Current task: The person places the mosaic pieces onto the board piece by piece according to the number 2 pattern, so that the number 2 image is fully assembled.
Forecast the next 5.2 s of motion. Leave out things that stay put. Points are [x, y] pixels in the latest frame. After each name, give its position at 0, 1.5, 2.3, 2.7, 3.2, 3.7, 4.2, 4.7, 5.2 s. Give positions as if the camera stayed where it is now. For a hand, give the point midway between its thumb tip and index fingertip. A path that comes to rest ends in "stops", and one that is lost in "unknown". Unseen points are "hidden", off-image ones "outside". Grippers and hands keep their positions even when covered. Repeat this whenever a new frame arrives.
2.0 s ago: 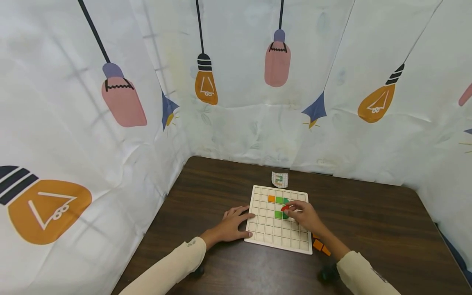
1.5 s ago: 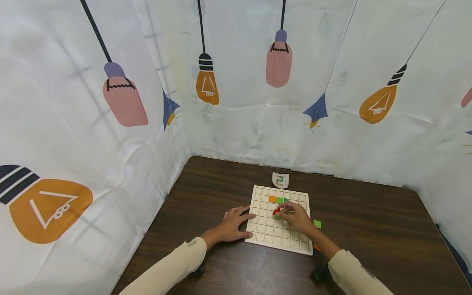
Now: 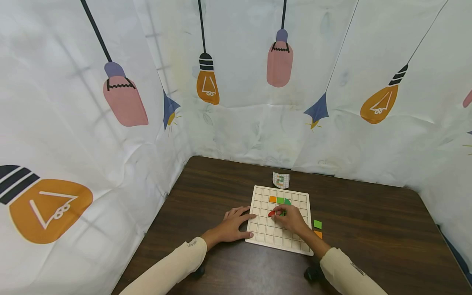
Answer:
light green square tile: [318, 224] hidden [319, 221] [319, 221] [319, 221] [318, 222] [318, 219] [309, 216] [298, 216]
right hand: [266, 217] [297, 218] [313, 224] [314, 223] [313, 224] [311, 222] [309, 219] [302, 218] [291, 220]

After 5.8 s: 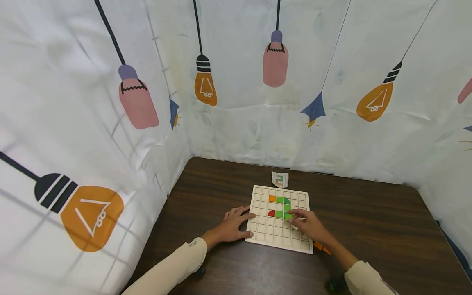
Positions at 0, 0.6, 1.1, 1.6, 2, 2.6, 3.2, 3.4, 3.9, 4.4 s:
light green square tile: [288, 216] [282, 218] [277, 219] [273, 221] stops
right hand: [282, 219] [274, 222] [270, 223] [266, 224] [263, 224] [262, 224] [262, 224] [263, 224] [279, 224] [305, 228]

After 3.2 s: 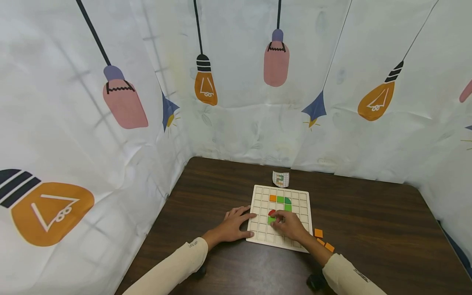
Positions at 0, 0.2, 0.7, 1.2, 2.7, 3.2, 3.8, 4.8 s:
orange square tile: [319, 233] [319, 233] [319, 233] [319, 233] [320, 229] [319, 230] [317, 229] [312, 223]
right hand: [264, 223] [264, 224] [280, 223] [307, 228] [313, 232] [312, 232] [310, 228] [303, 225]

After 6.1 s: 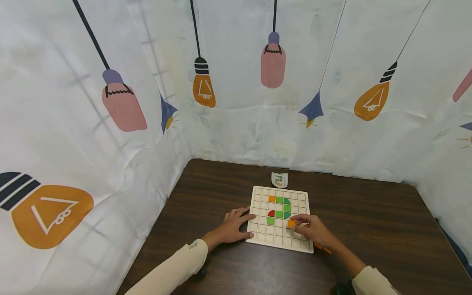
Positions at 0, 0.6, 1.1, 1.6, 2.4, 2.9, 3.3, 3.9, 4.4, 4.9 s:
orange square tile: [291, 224] [280, 225] [273, 229] stops
right hand: [285, 227] [274, 229] [266, 232] [263, 233] [263, 233] [263, 232] [264, 231] [292, 234] [316, 243] [322, 249]

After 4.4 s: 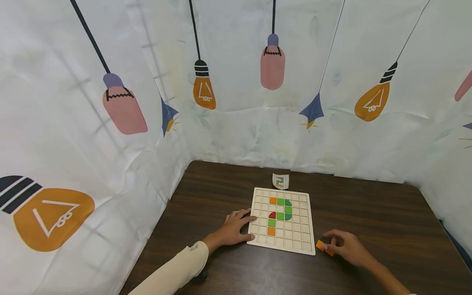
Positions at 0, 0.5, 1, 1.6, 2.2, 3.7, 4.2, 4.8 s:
orange square tile: [330, 252] [331, 250] [331, 249] [329, 245] [329, 244] [313, 236] [304, 233] [293, 231]
right hand: [318, 245] [324, 250] [325, 252] [323, 249] [322, 248] [303, 240] [295, 238] [286, 235]

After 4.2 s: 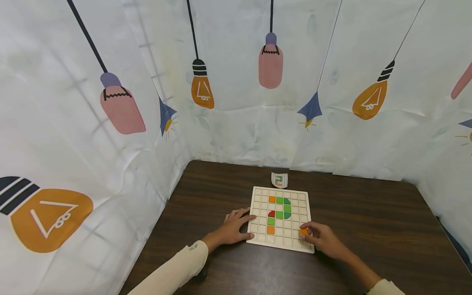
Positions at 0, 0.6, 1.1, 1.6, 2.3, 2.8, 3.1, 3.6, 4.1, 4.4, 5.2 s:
orange square tile: [303, 232] [292, 229] [288, 228] [282, 230] stops
right hand: [295, 236] [285, 234] [281, 233] [275, 234] [272, 235] [272, 234] [272, 234] [272, 234] [283, 237] [303, 239] [312, 244]

